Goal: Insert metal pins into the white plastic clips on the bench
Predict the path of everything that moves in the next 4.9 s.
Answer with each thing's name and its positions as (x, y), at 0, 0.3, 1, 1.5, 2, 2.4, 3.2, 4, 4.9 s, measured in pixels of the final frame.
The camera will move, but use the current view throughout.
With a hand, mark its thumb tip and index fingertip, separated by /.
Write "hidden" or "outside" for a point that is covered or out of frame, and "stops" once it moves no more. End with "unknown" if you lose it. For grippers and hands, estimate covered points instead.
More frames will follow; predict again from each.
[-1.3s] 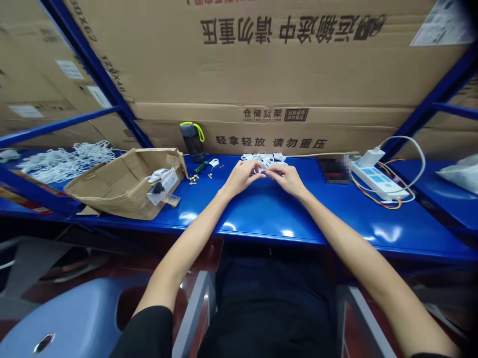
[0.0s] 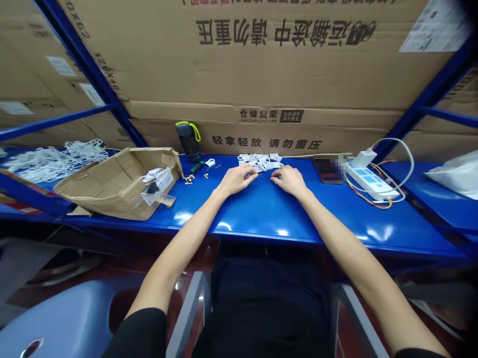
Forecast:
right hand: (272, 177)/(271, 178) (273, 176)/(272, 179) (273, 174)/(273, 176) (263, 172)/(268, 171) (262, 173)/(267, 172) (261, 174)/(263, 171) (260, 174)/(265, 174) (262, 174)/(265, 179) (263, 173)/(260, 174)

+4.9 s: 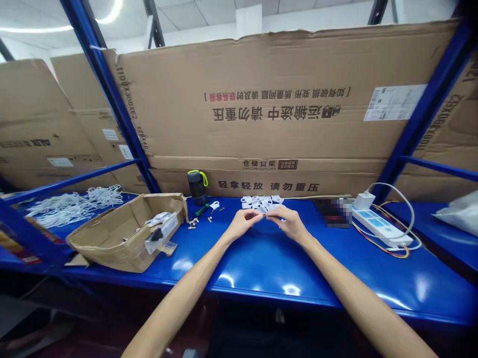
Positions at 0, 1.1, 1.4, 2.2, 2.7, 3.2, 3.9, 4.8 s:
metal pin with white plastic fitting: (264, 216) (266, 215) (265, 215) (266, 215) (266, 215) (266, 216) (264, 219) (262, 245)
left hand: (265, 218)/(263, 221) (266, 217)/(263, 218) (266, 215)/(264, 216) (265, 217)/(264, 217) (265, 217)/(263, 217) (266, 216)/(264, 217) (266, 220)/(265, 220) (257, 212)/(256, 216)
right hand: (267, 218)/(265, 219) (267, 216)/(267, 217) (265, 218)/(266, 214) (266, 218)/(268, 213) (266, 219)/(268, 214) (264, 219)/(268, 216) (264, 220)/(266, 220) (263, 247)/(266, 247)

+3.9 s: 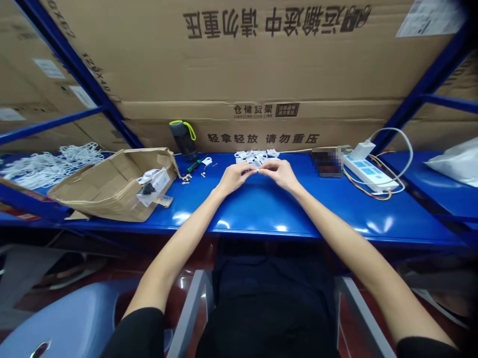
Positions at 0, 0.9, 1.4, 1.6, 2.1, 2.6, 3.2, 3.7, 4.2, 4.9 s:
metal pin with white plastic fitting: (256, 171) (254, 195) (254, 204) stops
metal pin with white plastic fitting: hidden hidden hidden hidden hidden hidden (247, 176) (252, 173) (258, 172) (258, 170)
left hand: (258, 171)/(258, 173) (250, 164)/(248, 170) (244, 164)/(246, 165) (245, 165)/(246, 165) (243, 165)/(243, 167) (246, 183)/(243, 177) (247, 177)/(245, 178) (253, 174)/(250, 175) (258, 174)/(256, 173) (258, 171)/(256, 171)
right hand: (256, 171)/(258, 172) (255, 196)/(258, 197) (256, 207)/(259, 207) (257, 205)/(259, 206) (263, 188)/(264, 190) (277, 180)/(274, 178) (261, 192)/(262, 191) (260, 178)/(259, 175) (260, 173)/(259, 175) (260, 170)/(259, 172)

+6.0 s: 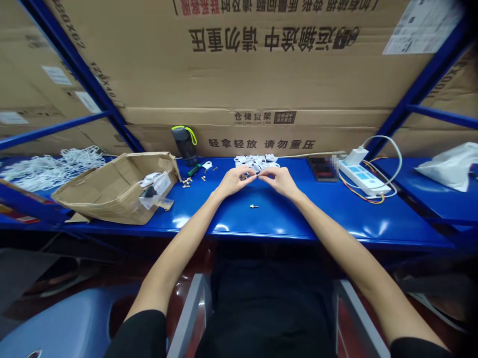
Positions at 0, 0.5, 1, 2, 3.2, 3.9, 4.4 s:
right hand: (259, 177)/(257, 178) (273, 181)/(271, 179) (272, 181)/(270, 181) (260, 175)/(262, 172) (263, 177)/(263, 179) (259, 175)/(261, 171) (260, 174)/(260, 174)

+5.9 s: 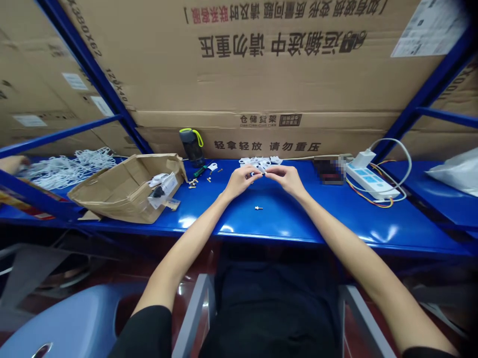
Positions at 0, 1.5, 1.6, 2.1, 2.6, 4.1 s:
metal pin with white plastic fitting: (264, 174) (263, 182) (262, 185) (259, 196) (258, 204) (258, 203)
left hand: (263, 176)/(262, 176) (263, 183)/(261, 184) (263, 185)/(261, 186) (259, 190)/(258, 189) (258, 187)/(256, 188) (253, 181)/(250, 182)
right hand: (264, 175)/(265, 174) (264, 182)/(263, 185) (264, 185)/(263, 187) (262, 197)/(262, 198) (259, 206)/(262, 205) (278, 182)/(278, 182)

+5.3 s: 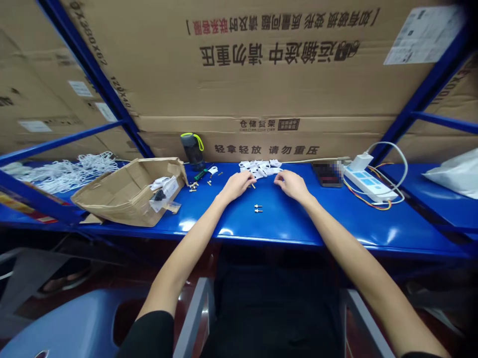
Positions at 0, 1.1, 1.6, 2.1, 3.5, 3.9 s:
metal pin with white plastic fitting: (253, 186) (259, 180) (263, 176) (264, 173) (267, 176) (266, 176)
left hand: (256, 181)/(253, 184) (262, 178)/(263, 176) (261, 177)/(262, 179) (264, 174)/(264, 175) (268, 176)/(266, 178) (269, 176)/(266, 178)
right hand: (277, 182)/(276, 184) (259, 185)/(260, 186) (264, 178)/(267, 181) (265, 176)/(267, 179) (270, 180)/(268, 183) (270, 179)/(268, 182)

